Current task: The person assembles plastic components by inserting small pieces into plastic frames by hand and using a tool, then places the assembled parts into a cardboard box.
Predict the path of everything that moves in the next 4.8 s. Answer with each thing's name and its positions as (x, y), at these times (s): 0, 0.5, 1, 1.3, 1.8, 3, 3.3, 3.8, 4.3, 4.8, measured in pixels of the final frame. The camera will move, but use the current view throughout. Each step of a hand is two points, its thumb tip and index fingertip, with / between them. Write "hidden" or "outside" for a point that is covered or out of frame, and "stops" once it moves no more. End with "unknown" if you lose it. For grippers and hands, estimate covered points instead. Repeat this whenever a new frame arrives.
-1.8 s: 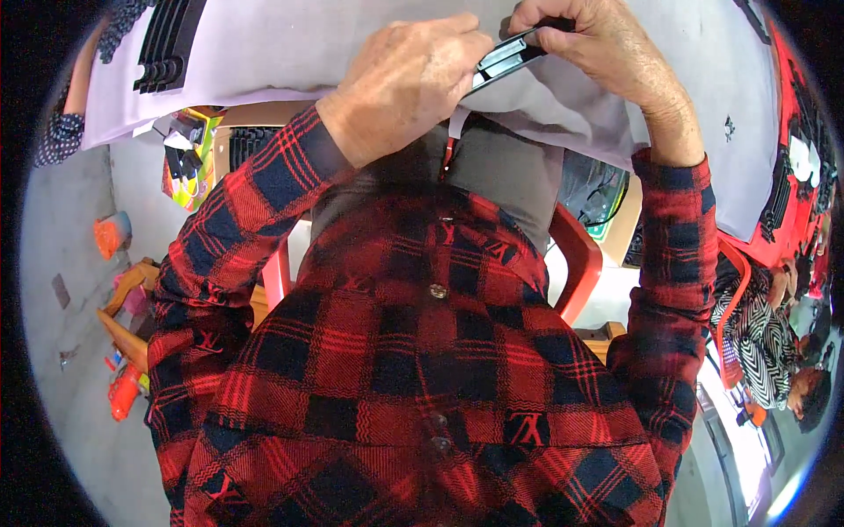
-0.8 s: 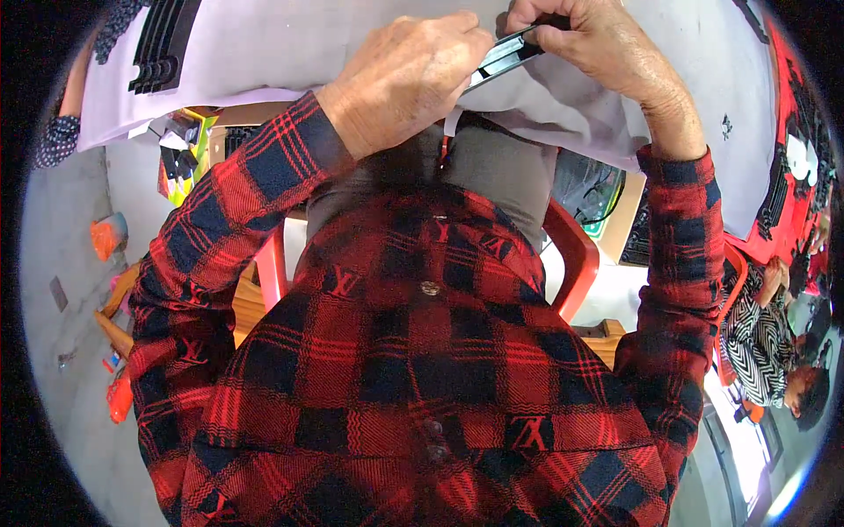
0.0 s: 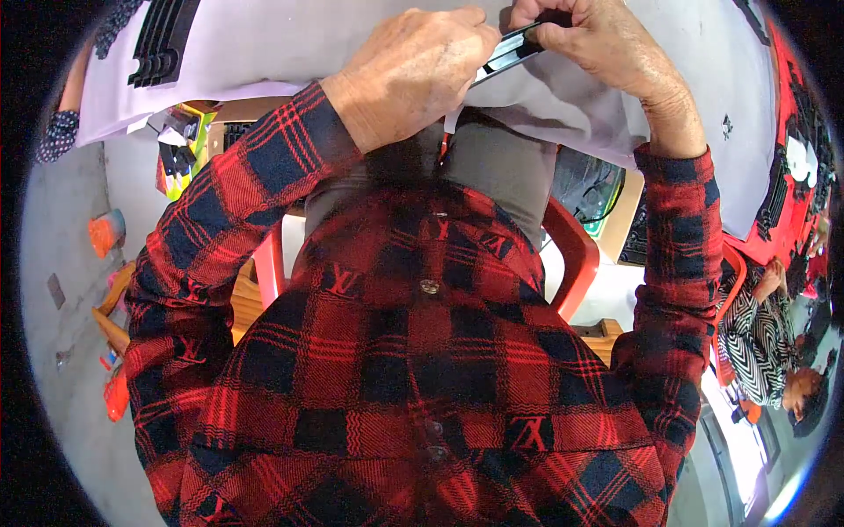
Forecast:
black plastic frame: (493, 58) (494, 58) (497, 59) (509, 47) (517, 41) (513, 44) stops
right hand: (543, 34)/(530, 31) (542, 37)/(527, 33) (543, 35)/(529, 33) (543, 31)/(538, 31) (530, 31)/(539, 29) (528, 31)/(536, 26) (521, 31)/(533, 25) (510, 31)/(518, 24) (517, 32)/(524, 23) (524, 34)/(526, 24)

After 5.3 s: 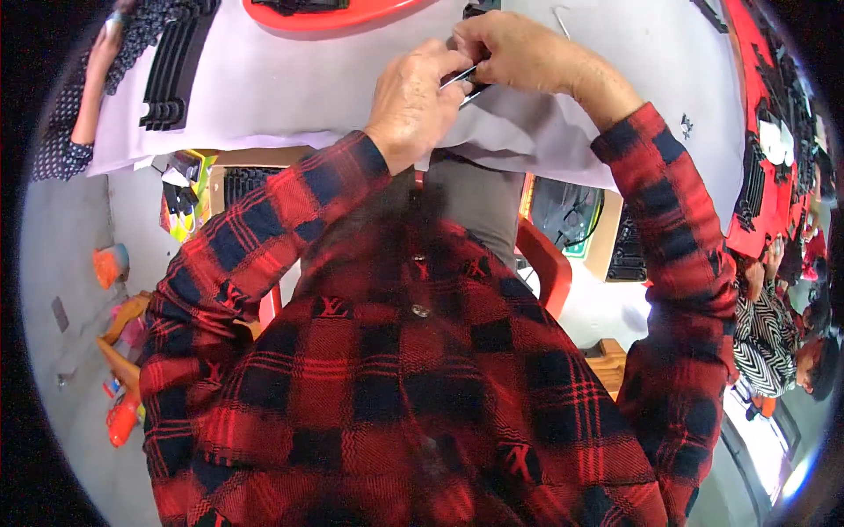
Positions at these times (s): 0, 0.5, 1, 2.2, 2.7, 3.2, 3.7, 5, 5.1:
right hand: (470, 72)/(475, 60) (522, 70)/(521, 50) (554, 67)/(561, 73) (554, 62)/(556, 65) (555, 62)/(558, 66) (556, 62)/(557, 69) (549, 68)/(554, 61) (482, 88)/(490, 79) (482, 89)/(492, 81)

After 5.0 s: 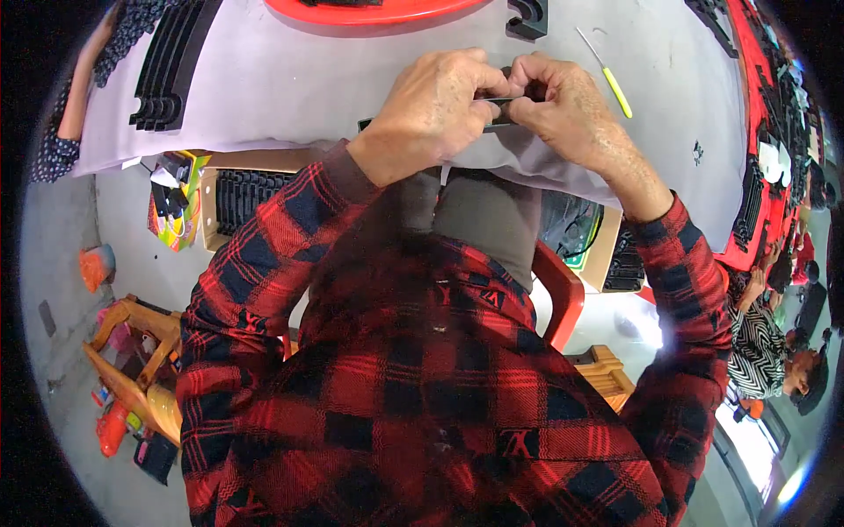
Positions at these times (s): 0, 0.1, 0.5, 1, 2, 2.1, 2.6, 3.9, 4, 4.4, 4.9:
black plastic frame: (485, 112) (488, 113) (488, 118) (462, 108) (425, 117) (424, 118) (467, 114) (325, 106) (242, 101) (199, 46) (204, 43)
left hand: (486, 106)/(505, 85) (486, 107)/(505, 86) (486, 114)/(502, 95) (445, 102)/(445, 70) (439, 138)/(438, 99) (439, 138)/(438, 99) (441, 137)/(439, 96) (320, 141)/(290, 111) (260, 128)/(229, 112) (216, 70)/(190, 74) (216, 57)/(166, 60)
right hand: (510, 109)/(517, 99) (510, 110)/(519, 101) (502, 114)/(515, 107) (525, 100)/(518, 90) (460, 134)/(455, 123) (460, 134)/(456, 122) (516, 130)/(536, 101) (566, 115)/(578, 113) (563, 112)/(574, 114) (553, 110)/(560, 115) (551, 111)/(559, 115)

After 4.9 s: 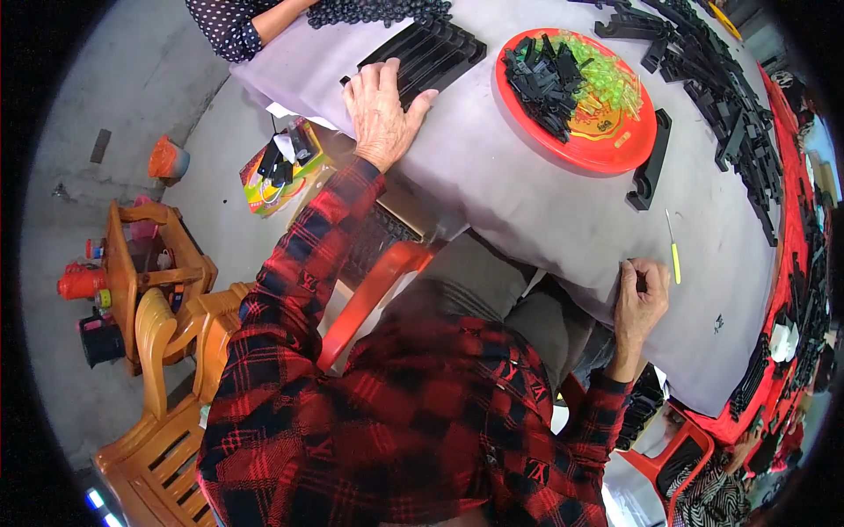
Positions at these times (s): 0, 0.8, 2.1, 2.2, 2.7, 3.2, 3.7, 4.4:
stack of black plastic frames: (415, 55) (419, 65) (333, 162) (327, 170) (323, 203) (333, 203) (335, 204) (339, 209)
left hand: (431, 94)/(396, 62) (403, 58)/(379, 36) (375, 75)/(354, 34) (347, 104)/(318, 51) (324, 218)/(303, 184) (332, 221)/(317, 190) (338, 221)/(320, 190) (339, 220)/(322, 193)

